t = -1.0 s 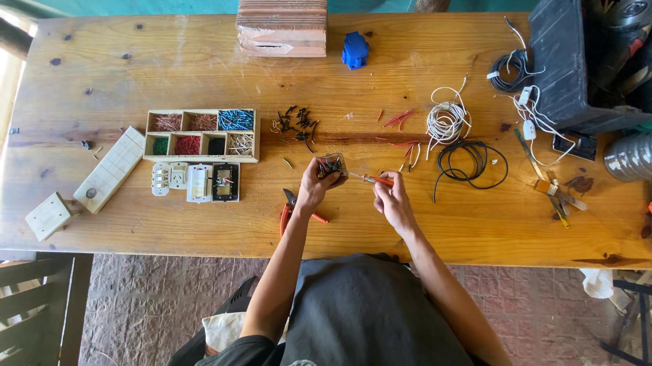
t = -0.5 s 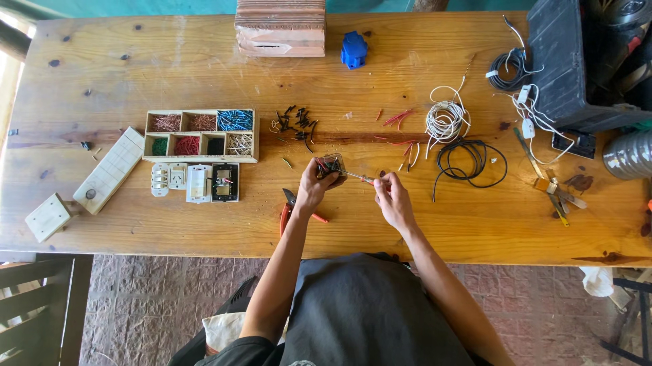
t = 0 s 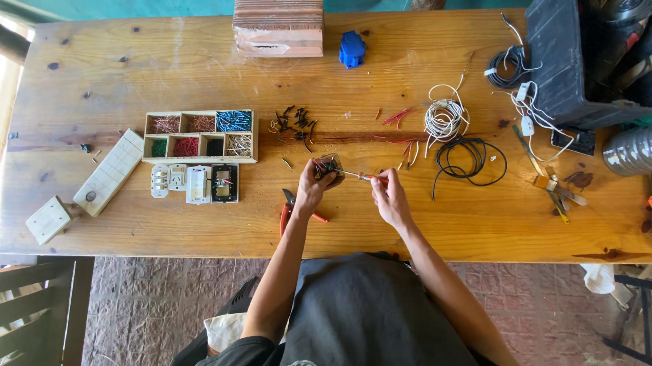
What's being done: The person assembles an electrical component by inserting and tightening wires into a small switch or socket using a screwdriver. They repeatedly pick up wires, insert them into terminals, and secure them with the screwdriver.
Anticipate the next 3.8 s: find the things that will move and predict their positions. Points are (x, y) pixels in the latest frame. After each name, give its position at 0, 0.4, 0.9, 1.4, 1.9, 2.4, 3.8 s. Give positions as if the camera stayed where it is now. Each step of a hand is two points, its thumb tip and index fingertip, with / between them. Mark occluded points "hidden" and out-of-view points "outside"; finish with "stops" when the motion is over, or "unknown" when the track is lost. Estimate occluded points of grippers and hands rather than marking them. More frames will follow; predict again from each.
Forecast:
right hand: (373, 179)/(374, 181) (375, 179)/(374, 181) (375, 179)/(373, 194) (380, 176)/(376, 187) stops

